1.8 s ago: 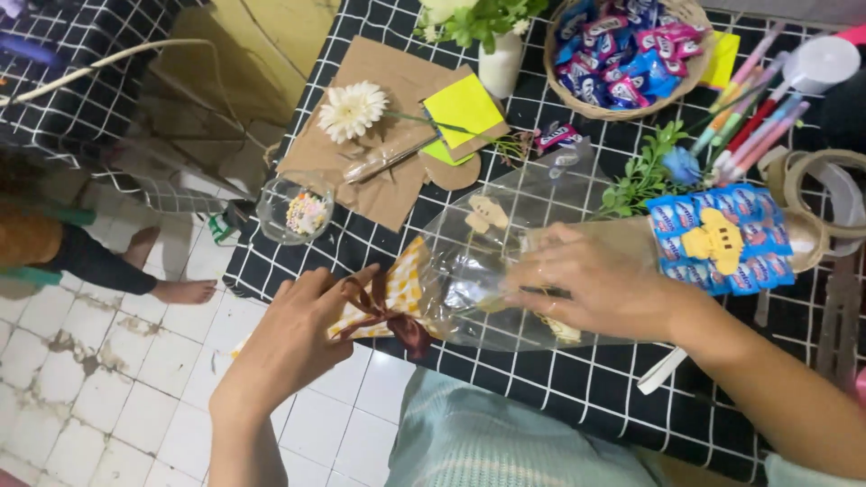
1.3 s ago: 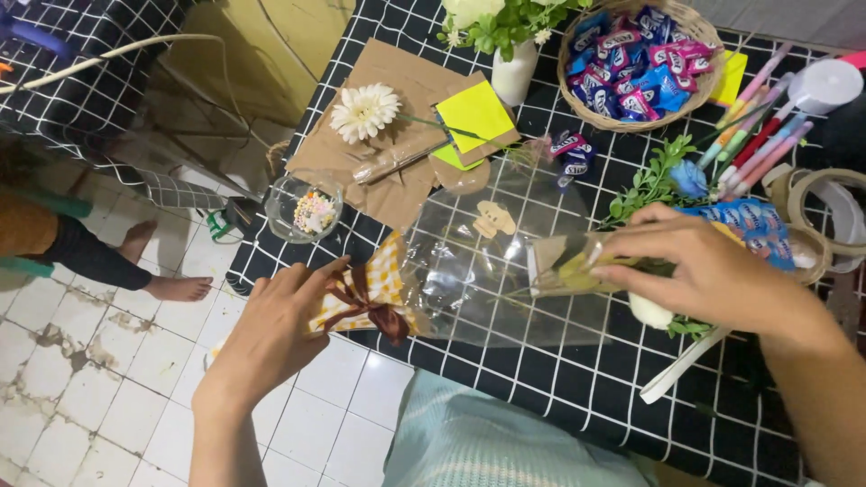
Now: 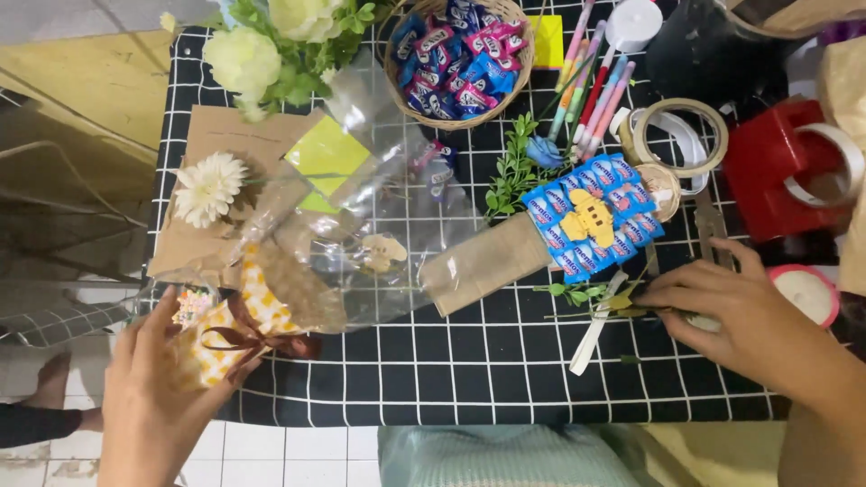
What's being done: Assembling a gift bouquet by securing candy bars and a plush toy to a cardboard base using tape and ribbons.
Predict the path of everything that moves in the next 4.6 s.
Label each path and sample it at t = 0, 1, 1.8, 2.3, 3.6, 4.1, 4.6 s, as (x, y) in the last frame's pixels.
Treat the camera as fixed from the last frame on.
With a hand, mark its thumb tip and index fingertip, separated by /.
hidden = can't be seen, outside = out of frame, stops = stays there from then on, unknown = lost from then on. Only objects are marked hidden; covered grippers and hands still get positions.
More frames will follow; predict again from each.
yellow gingham bouquet wrap with cellophane and brown bow: (260, 311) (26, 377) (241, 238) (229, 246) stops
white artificial rose with leafy stem: (670, 308) (633, 309) (724, 269) (724, 269) (724, 269) (738, 251) (721, 248)
cardboard base with blue Mentos candies and yellow dog cutout: (548, 233) (548, 233) (548, 233) (536, 236) (503, 265) (511, 261) (511, 265)
left hand: (242, 374)/(169, 291) (102, 424)/(69, 407) (271, 292)/(153, 276) (292, 284)/(234, 255) (421, 306)/(406, 313) (470, 322)/(466, 306) (508, 319)/(496, 273)
right hand: (663, 326)/(643, 307) (654, 321)/(630, 306) (736, 242)/(710, 212) (554, 284)/(527, 235) (534, 332)/(460, 332) (656, 332)/(636, 305) (677, 304)/(654, 289)

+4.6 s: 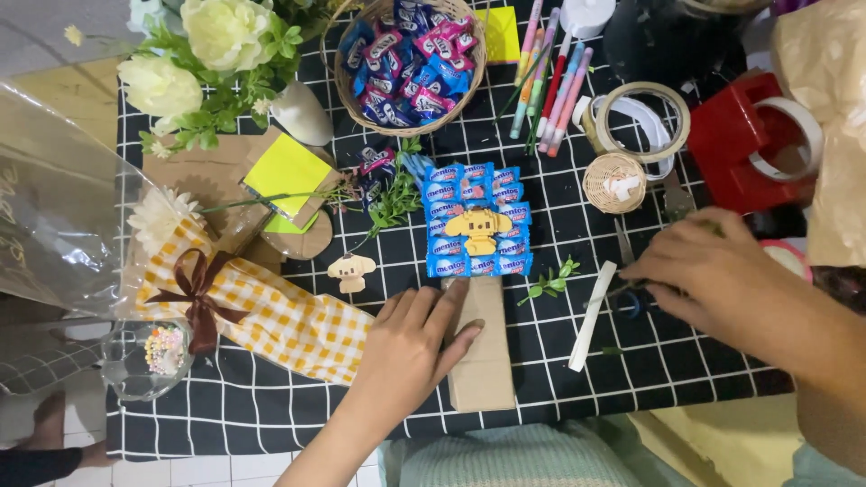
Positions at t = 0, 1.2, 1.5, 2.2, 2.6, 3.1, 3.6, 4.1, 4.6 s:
white artificial rose with leafy stem: (683, 237) (644, 228) stops
cardboard base with blue Mentos candies and yellow dog cutout: (478, 273) (503, 269) stops
small round wicker basket: (614, 183) (620, 179) (612, 180) (598, 178) (598, 178) (598, 178) (598, 178) (598, 178) (612, 177)
left hand: (480, 328)/(463, 283) (373, 266)/(357, 260) (375, 248)/(357, 244) (365, 219)/(358, 224) (387, 239)/(375, 246) (383, 242)/(373, 242) (389, 241)/(382, 246) (389, 234)/(372, 239) (323, 338)/(337, 310)
right hand: (650, 293)/(625, 281) (628, 162)/(644, 148) (620, 167)/(628, 152) (608, 205)/(597, 182) (552, 362)/(485, 284) (548, 343)/(497, 279) (554, 349)/(507, 284) (598, 300)/(561, 264) (651, 165)/(643, 149)

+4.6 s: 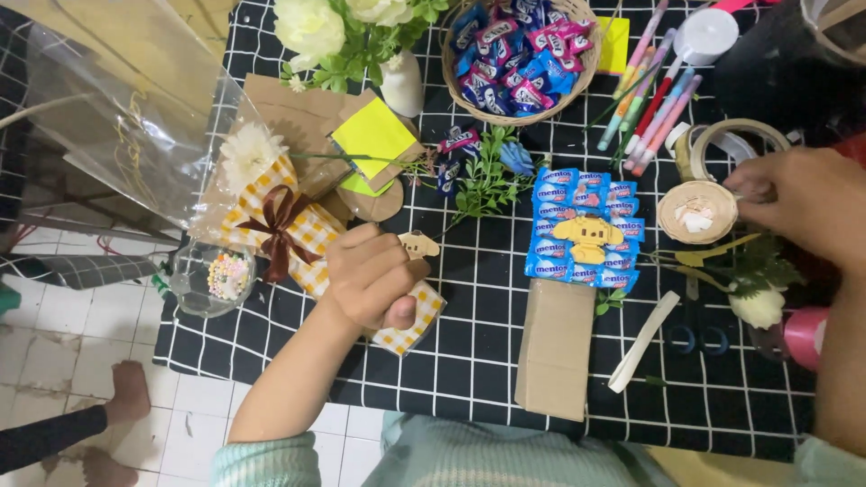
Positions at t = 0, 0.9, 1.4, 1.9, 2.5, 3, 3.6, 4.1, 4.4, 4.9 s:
long strip of white tape: (643, 341) (649, 357) (656, 349) (644, 355) (675, 316) (733, 277) (729, 250) (701, 264) (687, 286) (685, 296)
small round wicker basket: (695, 212) (722, 194) stops
left hand: (413, 301)/(415, 279) (509, 340)/(489, 321) (610, 316)/(593, 303) (594, 307)/(594, 299) (621, 343)/(626, 312) (601, 288)/(611, 281) (589, 277)/(604, 273) (596, 284)/(601, 275) (607, 306)/(608, 295) (609, 310)/(606, 299)
right hand: (738, 209)/(732, 191) (674, 347)/(643, 353) (655, 331)/(665, 339) (651, 338)/(626, 339) (642, 340)/(617, 324) (653, 281)/(630, 272) (620, 262)/(634, 249) (614, 271)/(622, 267) (612, 304)/(617, 288) (614, 311)/(617, 296)

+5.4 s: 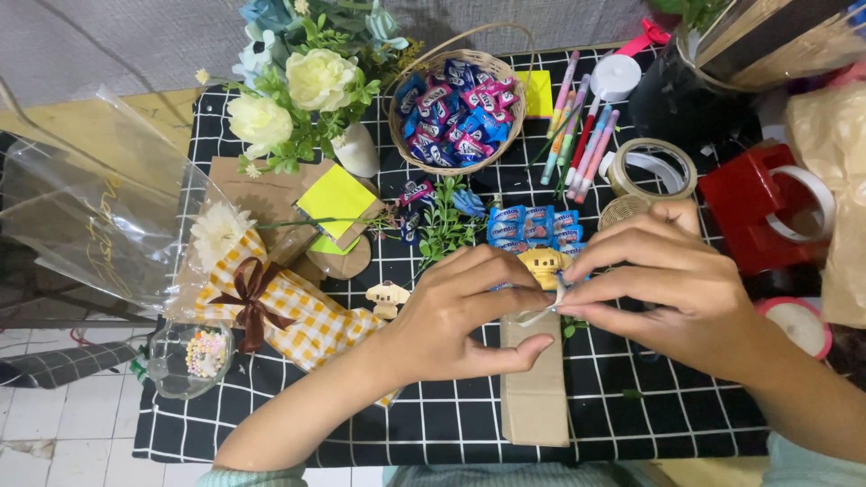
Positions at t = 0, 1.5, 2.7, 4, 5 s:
long strip of white tape: (548, 303) (585, 280) (555, 308) (518, 268) (525, 266)
scissors with black and blue handles: (660, 341) (660, 341) (660, 341) (658, 328) (627, 296)
left hand: (555, 340)/(548, 303) (528, 308)/(519, 292) (561, 306)/(564, 279) (544, 237)/(548, 233) (528, 227)/(551, 227)
right hand: (561, 315)/(565, 306) (650, 288)/(667, 268) (607, 320)/(585, 297) (649, 354)/(670, 343) (642, 348)/(658, 304)

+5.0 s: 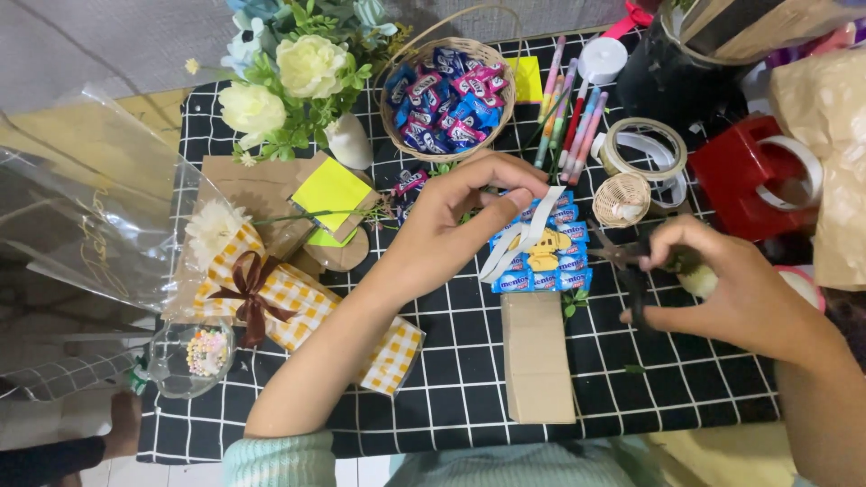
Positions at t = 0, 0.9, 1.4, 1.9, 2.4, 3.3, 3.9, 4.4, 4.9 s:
long strip of white tape: (525, 235) (530, 234) (529, 234) (570, 139) (564, 160) (552, 164) stops
short piece of white tape: hidden hidden hidden (490, 169) (531, 195) (590, 177) (584, 195) (580, 305) (592, 331)
scissors with black and blue handles: (625, 268) (587, 266) (584, 263) (621, 155) (617, 161) (614, 167) stops
left hand: (526, 196)/(548, 196) (526, 201)/(549, 199) (525, 206)/(549, 203) (511, 204)/(526, 150) (510, 189)/(528, 161) (548, 222)/(572, 176) (545, 251)/(568, 201) (538, 349)/(522, 301) (522, 359)/(504, 292)
right hand: (642, 319)/(655, 275) (606, 302)/(620, 272) (608, 290)/(624, 270) (638, 199)/(654, 183) (634, 186)/(641, 171) (590, 183)/(621, 179) (609, 195)/(612, 189) (602, 311)/(584, 301) (600, 329)/(570, 295)

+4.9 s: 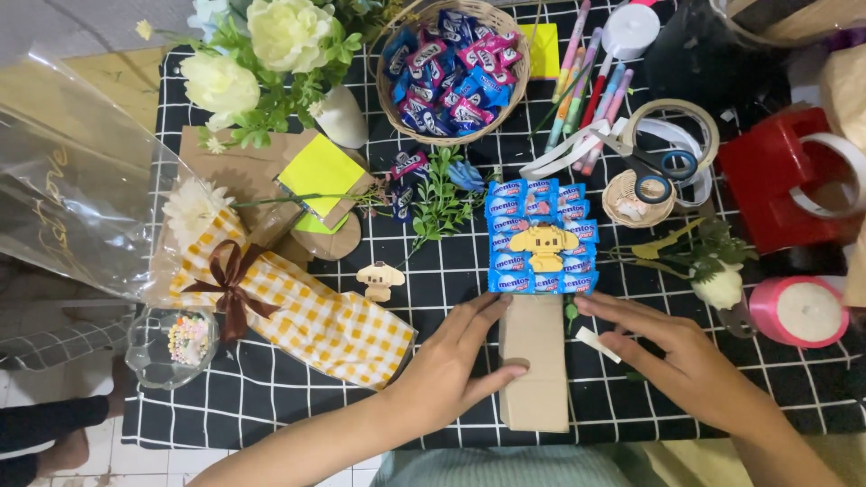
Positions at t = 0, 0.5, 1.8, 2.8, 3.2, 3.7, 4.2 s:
short piece of white tape: (598, 344) (594, 342) (531, 295) (537, 298) (530, 297) (528, 296) (547, 353)
left hand: (521, 373)/(505, 299) (520, 372)/(508, 288) (518, 371)/(512, 291) (522, 373)/(514, 293) (522, 374)/(514, 294) (521, 374)/(512, 294) (513, 357)/(510, 367)
right hand: (608, 344)/(577, 302) (598, 336)/(570, 292) (557, 302)/(551, 293) (563, 311)/(561, 299) (560, 301)/(552, 293) (550, 304)/(552, 297) (577, 367)/(566, 361)

